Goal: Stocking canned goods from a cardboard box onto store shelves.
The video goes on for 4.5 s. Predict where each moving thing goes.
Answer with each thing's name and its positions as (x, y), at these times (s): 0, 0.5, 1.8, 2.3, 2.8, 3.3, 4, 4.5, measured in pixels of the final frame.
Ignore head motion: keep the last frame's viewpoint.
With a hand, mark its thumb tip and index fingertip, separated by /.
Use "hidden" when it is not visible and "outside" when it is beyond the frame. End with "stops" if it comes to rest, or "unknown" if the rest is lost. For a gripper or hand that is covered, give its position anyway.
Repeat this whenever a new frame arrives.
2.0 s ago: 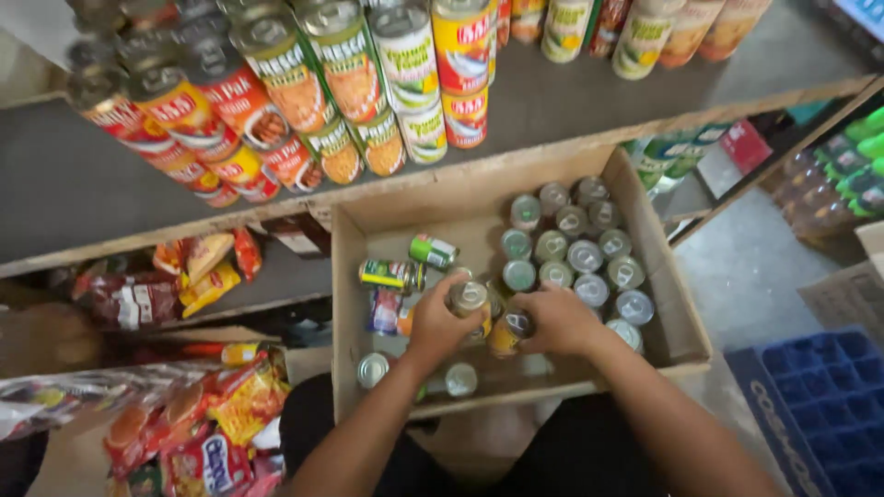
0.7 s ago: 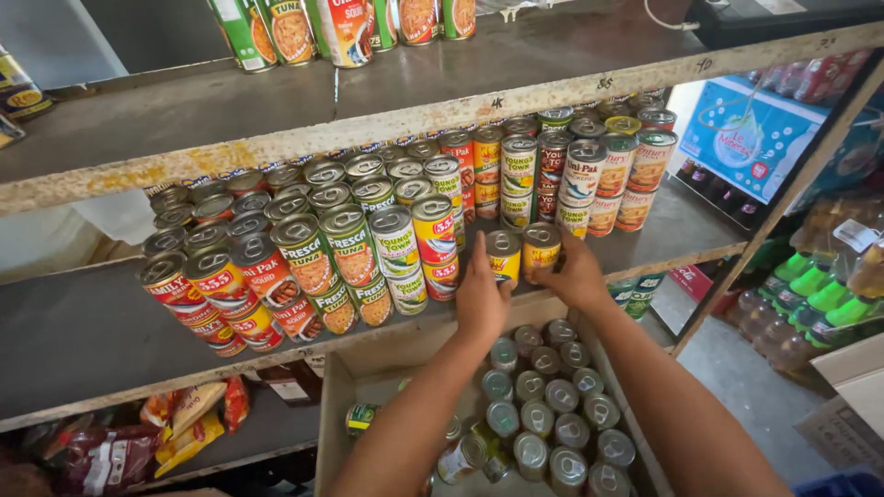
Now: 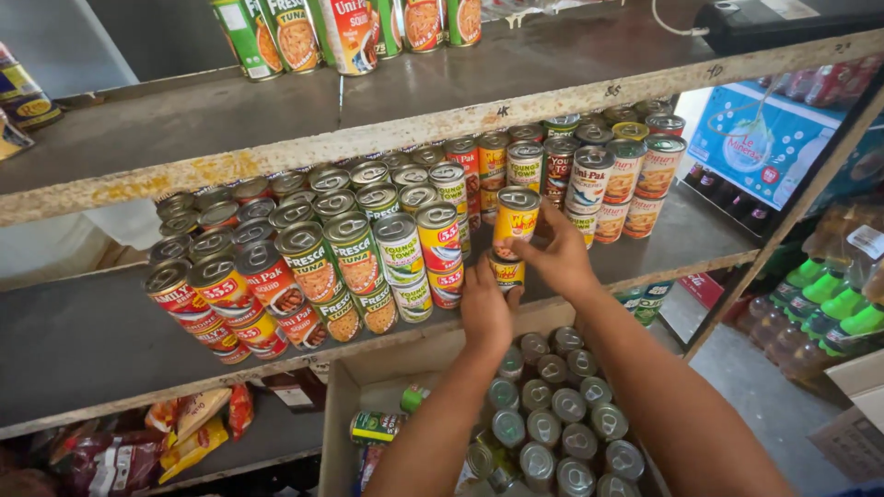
yellow Wow Ulam can: (507, 271) (502, 269) (467, 239) (467, 240) (466, 260) hidden hidden hidden
yellow Wow Ulam can: (515, 222) (503, 228) (460, 205) (460, 203) (463, 219) hidden hidden hidden
left hand: (520, 292)/(483, 250) (513, 291)/(477, 251) (488, 293)/(467, 255) (485, 290)/(470, 255) (492, 317)/(499, 299) (464, 455)/(468, 446) outside (481, 460)/(468, 443)
right hand: (508, 243)/(521, 199) (505, 277)/(516, 237) (468, 255)/(475, 217) (469, 256)/(478, 214) (516, 297)/(513, 273) (493, 418)/(487, 413) (484, 481)/(472, 473) outside/(461, 440)

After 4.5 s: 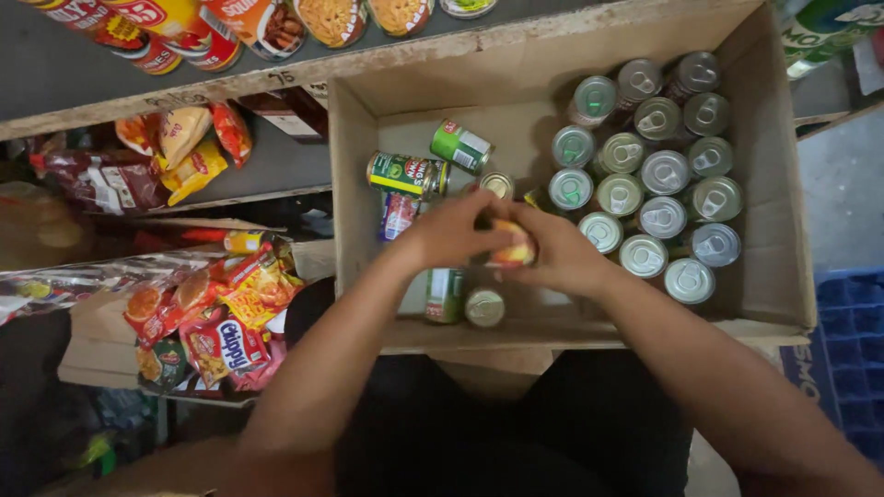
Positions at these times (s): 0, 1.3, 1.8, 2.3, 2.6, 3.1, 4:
yellow Wow Ulam can: (599, 232) (599, 232) (599, 232) (604, 205) (594, 213) (574, 221) (703, 157)
red and orange labelled can: (510, 244) (545, 208) (511, 251) (511, 250) (510, 249) (501, 254) (501, 254)
red and yellow 555 can: (495, 189) (490, 195) (492, 194) (481, 205) stops
left hand: (514, 241)/(502, 217) (485, 195)/(463, 174) (480, 204)/(471, 181) (500, 239)/(520, 196) (518, 242)/(503, 209) (476, 202)/(484, 176) (630, 282)/(644, 249)
right hand: (499, 284)/(494, 215) (548, 196)/(537, 200) (524, 256)/(523, 228) (587, 222)/(576, 210) (578, 240)/(579, 198) (551, 240)/(554, 196) (639, 168)/(672, 130)

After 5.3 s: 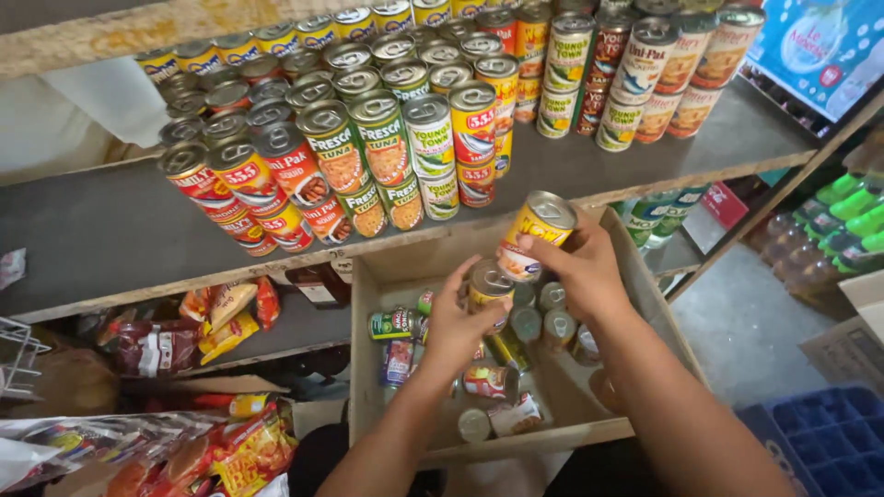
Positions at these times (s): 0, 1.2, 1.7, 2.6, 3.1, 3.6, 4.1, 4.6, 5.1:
yellow Wow Ulam can: (489, 293) (513, 242) (541, 178) (513, 175) (517, 167) (525, 176) stops
yellow Wow Ulam can: (535, 236) (521, 179) (566, 116) (518, 123) (521, 120) (517, 129) stops
white Century tuna can: (525, 324) (525, 324) (525, 324) (525, 324) (525, 324) (525, 324) (527, 317) (529, 314) (565, 295)
left hand: (508, 306)/(481, 257) (532, 233)/(504, 191) (558, 199)/(518, 150) (500, 211)/(490, 183) (503, 217)/(499, 193) (516, 286)/(519, 275) (539, 334)/(530, 313) (541, 319)/(520, 307) (527, 321)/(507, 298)
right hand: (527, 241)/(532, 214) (535, 258)/(529, 184) (539, 189)/(551, 135) (511, 185)/(517, 130) (510, 185)/(530, 125) (577, 247)/(575, 235) (570, 291)/(563, 278) (536, 341)/(542, 295) (559, 304)/(573, 277)

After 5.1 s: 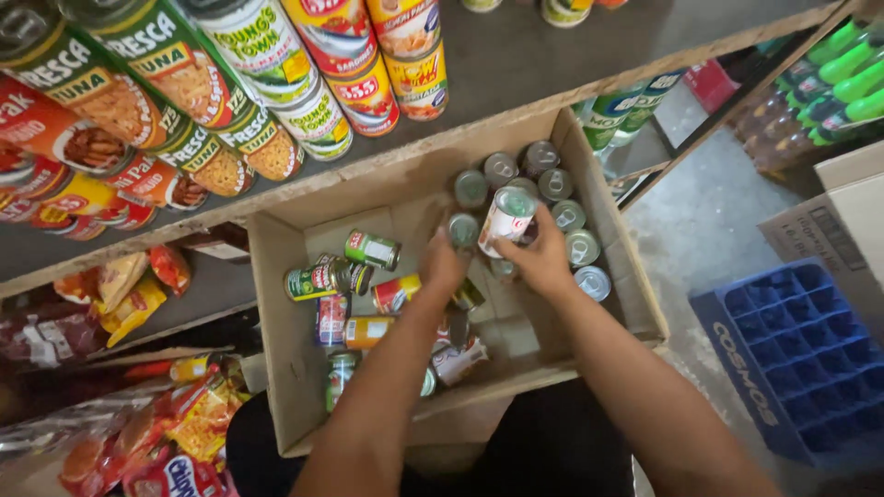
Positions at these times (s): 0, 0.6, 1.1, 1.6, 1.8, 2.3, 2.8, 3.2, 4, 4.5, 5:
white Century tuna can: (506, 222) (533, 198) (626, 75) outside outside outside outside outside outside outside outside
white Century tuna can: (463, 232) (460, 220) (515, 71) (498, 41) (501, 52) (501, 63) (496, 51) (449, 13) outside outside outside
left hand: (468, 252)/(444, 228) (455, 213)/(448, 196) (549, 85)/(502, 22) (533, 60)/outside (526, 87)/(472, 7) (521, 92)/(478, 15) (516, 104)/(497, 59) (492, 95)/(486, 46) (499, 93)/(482, 19) (528, 179)/(555, 144) (435, 267)/(436, 246)
right hand: (493, 241)/(510, 204) (525, 214)/(532, 193) (613, 95)/(631, 70) (598, 1)/outside outside (485, 15)/outside (499, 83)/(521, 27) (447, 38)/outside (445, 47)/outside (548, 102)/(543, 88) (497, 261)/(494, 239)

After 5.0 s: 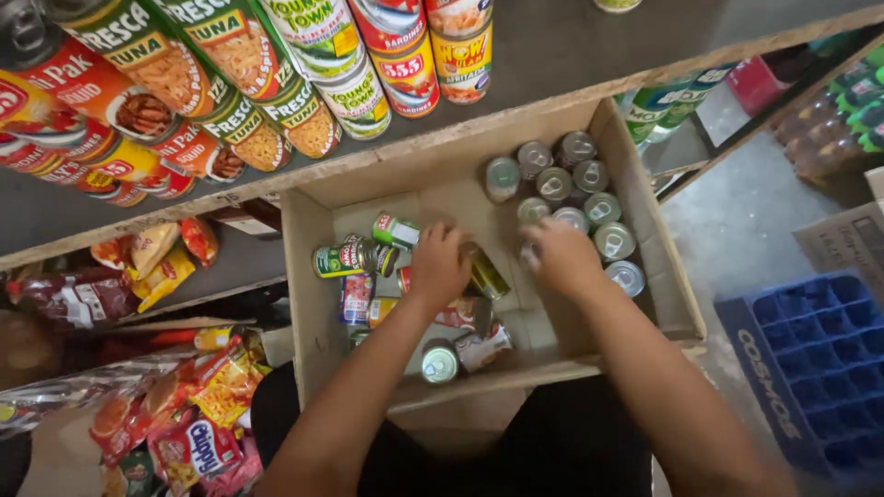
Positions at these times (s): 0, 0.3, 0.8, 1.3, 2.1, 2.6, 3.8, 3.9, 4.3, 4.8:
red Young's Town sardine can: (575, 148) (575, 148) (575, 148) (575, 148) (587, 176) (600, 171) (544, 202) (547, 205) (624, 131) (660, 7)
red Young's Town sardine can: (535, 159) (535, 159) (535, 159) hidden hidden hidden (461, 229) (472, 240) (531, 165) (568, 32)
white can with greenish lid: (501, 177) (501, 177) (495, 185) (517, 159) (479, 216) (456, 251) stops
left hand: (464, 252)/(466, 231) (479, 235)/(477, 204) (499, 196)/(491, 182) (530, 181)/(544, 165) (565, 144)/(556, 142) (574, 167)/(573, 154) (426, 191)/(460, 204) (431, 190)/(476, 206) (548, 178)/(511, 82) (587, 70)/outside
right hand: (527, 250)/(525, 227) (527, 259)/(516, 239) (559, 222)/(561, 196) (559, 225)/(557, 218) (554, 195)/(592, 169) (570, 183)/(615, 165) (554, 201)/(533, 200) (566, 197)/(530, 201) (654, 134)/(602, 112) (611, 28)/outside

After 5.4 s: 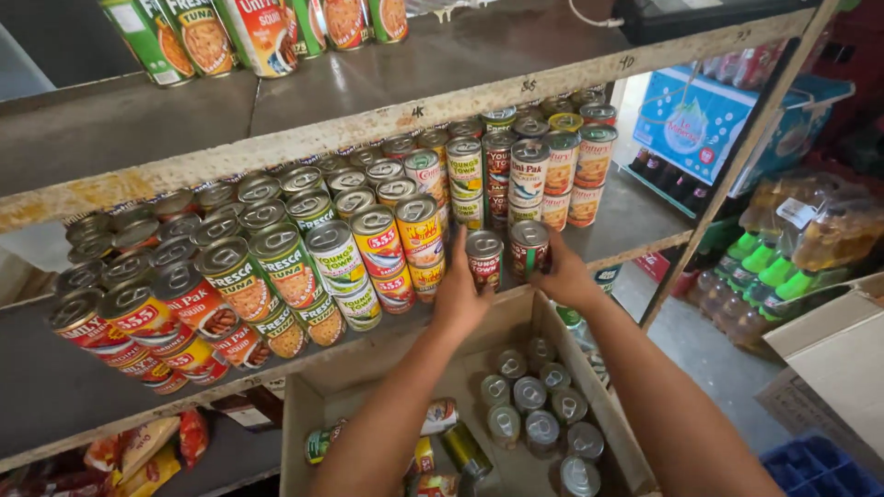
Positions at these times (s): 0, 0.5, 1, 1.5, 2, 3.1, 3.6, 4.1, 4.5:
red Young's Town sardine can: (529, 248) (527, 255) (533, 247) (527, 249) (543, 240) (495, 220) (486, 212) (452, 193) (454, 189)
red Young's Town sardine can: (483, 261) (489, 264) (495, 265) (497, 266) (498, 263) (493, 267) (486, 257) (457, 233) (459, 228)
left hand: (491, 286)/(454, 227) (492, 290)/(451, 230) (509, 292)/(474, 247) (509, 293)/(474, 247) (512, 286)/(474, 247) (513, 288)/(475, 263) (496, 282)/(475, 258) (492, 282)/(466, 254) (497, 283)/(465, 237)
right hand: (528, 274)/(543, 221) (521, 286)/(525, 244) (519, 276)/(534, 236) (516, 278)/(534, 244) (523, 263)/(538, 239) (486, 256)/(502, 213) (482, 261)/(491, 242) (462, 250)/(472, 230) (468, 248)/(474, 230)

